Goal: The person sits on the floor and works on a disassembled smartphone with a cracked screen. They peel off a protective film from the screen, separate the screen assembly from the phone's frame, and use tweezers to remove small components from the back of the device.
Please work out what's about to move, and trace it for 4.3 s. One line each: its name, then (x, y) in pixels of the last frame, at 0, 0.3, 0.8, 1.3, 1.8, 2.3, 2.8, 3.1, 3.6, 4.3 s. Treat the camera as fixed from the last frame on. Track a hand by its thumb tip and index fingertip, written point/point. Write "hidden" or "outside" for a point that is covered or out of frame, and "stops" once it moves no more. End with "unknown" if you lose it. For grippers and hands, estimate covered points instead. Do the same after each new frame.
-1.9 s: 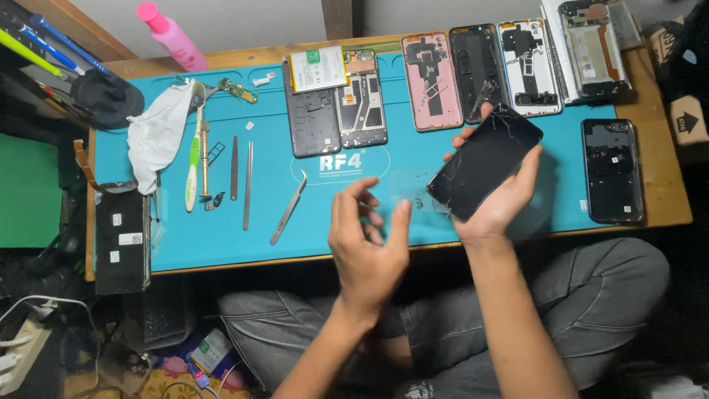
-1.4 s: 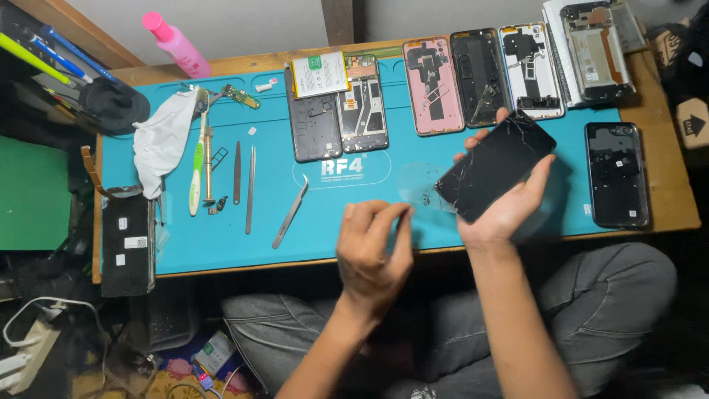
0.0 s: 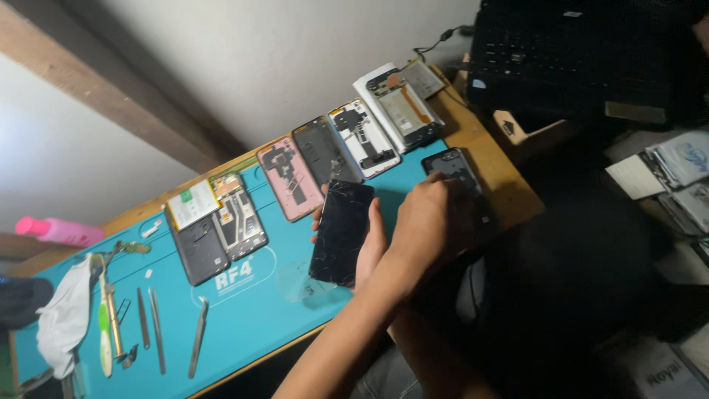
black smartphone frame: (342, 234) (341, 231) (386, 223) (365, 226) (351, 230) (349, 233) (344, 240) (322, 308) (342, 299) (329, 289)
cracked phone screen: (342, 234) (341, 231) (386, 223) (365, 226) (351, 230) (349, 233) (344, 240) (322, 308) (342, 299) (329, 289)
clear plastic film: (299, 283) (292, 278) (306, 278) (323, 279) (315, 289) (314, 295) (301, 289) (242, 302) (259, 280) (245, 277)
left hand: (459, 214)/(463, 202) (457, 213)/(455, 206) (383, 187)/(381, 187) (330, 280)/(331, 284) (320, 284)/(323, 285) (323, 290)/(326, 291) (322, 275)/(322, 274) (269, 316)/(269, 308) (275, 293)/(272, 285) (265, 275)/(263, 271)
right hand: (378, 199)/(326, 191) (387, 198)/(335, 188) (426, 191)/(368, 187) (394, 192)/(344, 181) (375, 197)/(331, 184) (374, 202)/(330, 188) (382, 220)/(333, 205) (328, 232)/(286, 279) (331, 265)/(308, 298) (329, 249)/(303, 276)

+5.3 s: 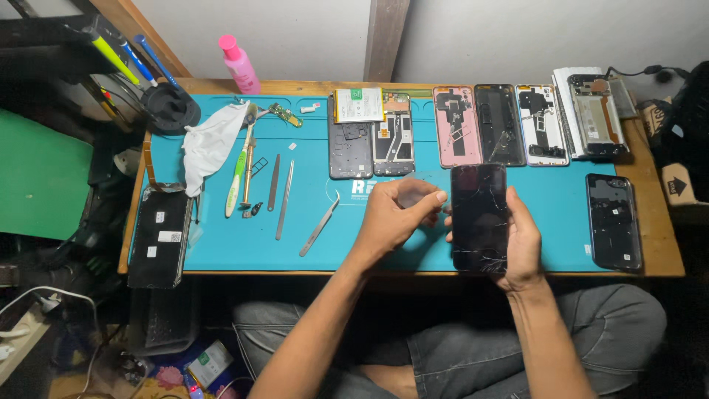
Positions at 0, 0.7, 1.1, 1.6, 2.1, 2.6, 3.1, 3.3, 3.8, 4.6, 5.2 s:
black smartphone frame: (480, 218) (488, 205) (487, 203) (497, 202) (498, 202) (496, 202) (491, 205) (490, 204) (486, 204) (490, 201) (499, 203)
cracked phone screen: (480, 218) (488, 205) (487, 203) (497, 202) (498, 202) (496, 202) (491, 205) (490, 204) (486, 204) (490, 201) (499, 203)
clear plastic film: (425, 194) (436, 199) (433, 206) (439, 200) (440, 202) (430, 210) (442, 210) (443, 214) (446, 230) (449, 229) (436, 215)
left hand: (445, 195)/(441, 195) (448, 207)/(447, 207) (447, 218)/(445, 217) (445, 200)/(446, 204) (437, 197)/(440, 189) (443, 222)/(443, 201) (450, 215)/(449, 211) (452, 217)/(451, 214) (454, 231)/(452, 230) (453, 228)/(452, 228) (422, 200)/(432, 198)
right hand: (508, 195)/(470, 190) (524, 176)/(478, 172) (522, 176)/(477, 174) (535, 179)/(488, 172) (538, 181)/(489, 170) (535, 183)/(487, 173) (529, 182)/(480, 177) (525, 179)/(475, 178) (517, 175)/(468, 178) (521, 173)/(471, 177) (531, 179)/(480, 171)

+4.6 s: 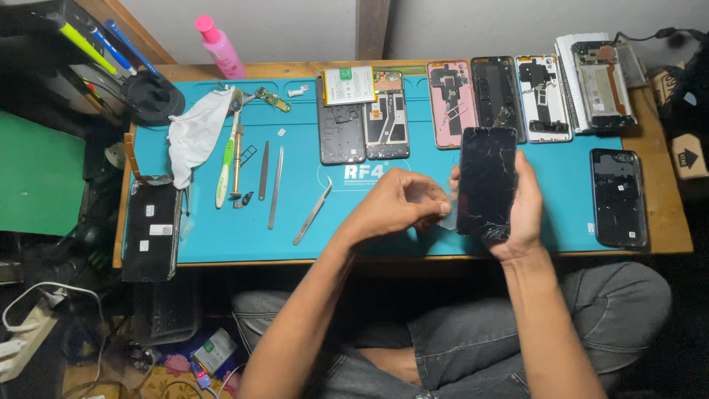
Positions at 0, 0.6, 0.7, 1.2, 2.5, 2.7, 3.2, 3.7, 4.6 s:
black smartphone frame: (487, 183) (496, 184) (482, 188) (339, 249) (477, 198) (477, 190) (469, 185) (464, 178) (510, 188)
cracked phone screen: (487, 183) (496, 184) (484, 187) (347, 244) (456, 205) (454, 196) (448, 192) (437, 187) (402, 193)
clear plastic film: (444, 213) (430, 199) (383, 202) (176, 309) hidden hidden hidden hidden hidden
left hand: (449, 212)/(447, 212) (416, 184)/(427, 182) (391, 192)/(392, 181) (168, 328)/(174, 312) (472, 243)/(450, 173) (472, 230)/(448, 167) (464, 221)/(441, 158) (459, 216)/(434, 157) (444, 233)/(410, 166)
right hand: (519, 152)/(467, 158) (530, 158)/(477, 151) (516, 158)/(465, 150) (356, 246)/(334, 215) (468, 205)/(458, 161) (463, 197)/(458, 148) (445, 204)/(441, 156) (446, 195)/(444, 158) (521, 195)/(517, 146)

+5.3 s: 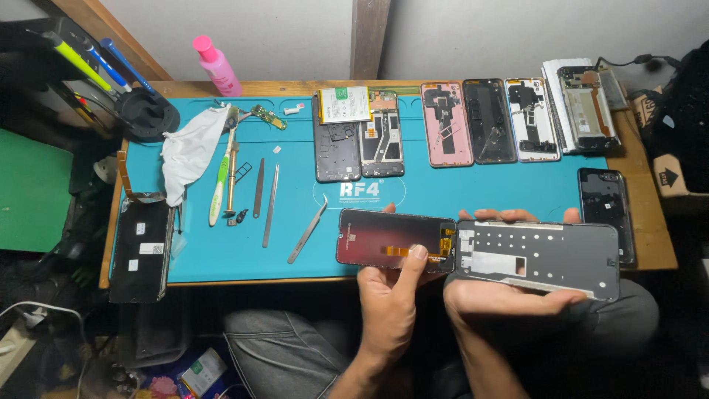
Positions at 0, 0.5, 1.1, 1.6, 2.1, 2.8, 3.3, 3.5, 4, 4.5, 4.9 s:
black smartphone frame: (537, 257) (549, 257) (478, 227) (458, 231) stops
cracked phone screen: (395, 241) (396, 249) (356, 243) (367, 247) (407, 260) (438, 305) (424, 292) (337, 252) (69, 261) (118, 241) (126, 243)
left hand: (423, 248)/(395, 208) (423, 257)/(405, 220) (374, 254)/(363, 236) (380, 262)/(355, 225) (410, 285)/(376, 217) (426, 283)/(426, 280) (390, 276)/(381, 283) (303, 277)/(291, 251) (59, 293)/(26, 286) (111, 268)/(85, 254) (136, 274)/(116, 271)
right hand: (580, 296)/(572, 214) (604, 301)/(574, 204) (477, 203)/(463, 196) (464, 220)/(460, 200) (475, 235)/(477, 209) (449, 292)/(440, 286) (460, 272)/(441, 253) (419, 259)/(404, 240) (356, 228)/(352, 230) stops

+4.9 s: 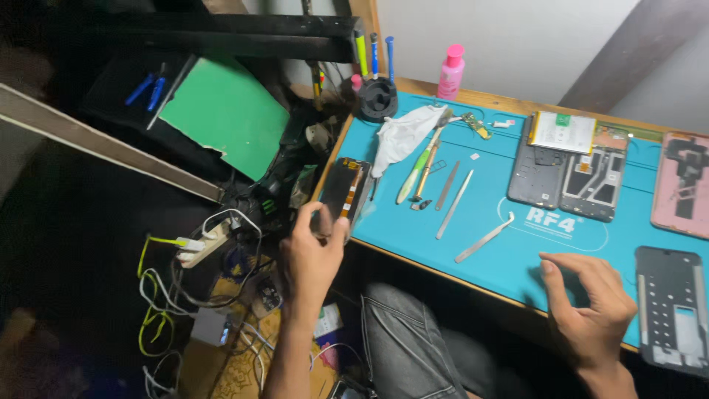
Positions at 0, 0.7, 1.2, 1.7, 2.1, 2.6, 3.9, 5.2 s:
black smartphone frame: (670, 308) (670, 308) (687, 350) (687, 358) (682, 365) (693, 373) outside (694, 310)
left hand: (344, 222)/(329, 214) (664, 387)/outside outside (690, 308)/(691, 310) (672, 302)/(668, 315) (672, 294)/(670, 309) (603, 275)/(621, 266) (664, 314)/(651, 300)
right hand: (551, 260)/(545, 262) outside outside/(658, 307) outside/(672, 285) outside/(664, 291) outside/(668, 294) outside/(703, 242) outside/(694, 246)

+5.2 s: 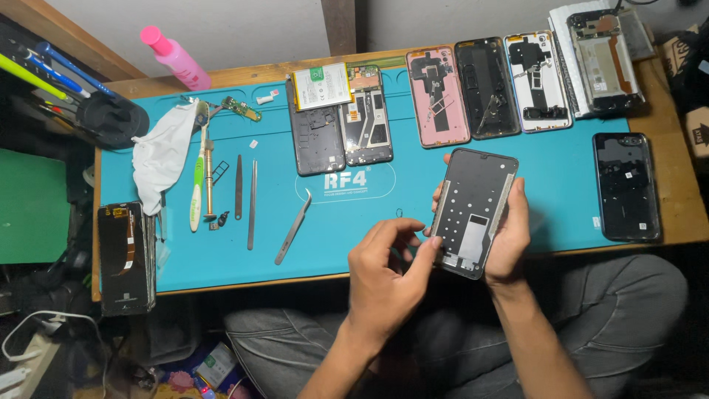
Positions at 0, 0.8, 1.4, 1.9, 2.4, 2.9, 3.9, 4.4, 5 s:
black smartphone frame: (472, 213) (476, 210) (487, 204) (480, 205) stops
curved metal tweezers: (294, 229) (294, 229) (294, 229) (294, 229) (294, 229) (330, 220) (403, 245) (409, 247) (411, 246)
left hand: (435, 240)/(425, 230) (418, 234)/(422, 239) (373, 255)/(376, 265) (390, 219)/(385, 218) (324, 219)/(310, 209) (321, 225)/(328, 206) (411, 244)/(411, 249) (420, 244)/(425, 235) (422, 240)/(429, 234)
right hand: (519, 179)/(450, 159) (523, 179)/(455, 155) (544, 182)/(482, 147) (534, 182)/(472, 150) (530, 178)/(458, 152) (524, 177)/(452, 154) (520, 176)/(454, 156) (523, 176)/(458, 156) (523, 177)/(462, 167)

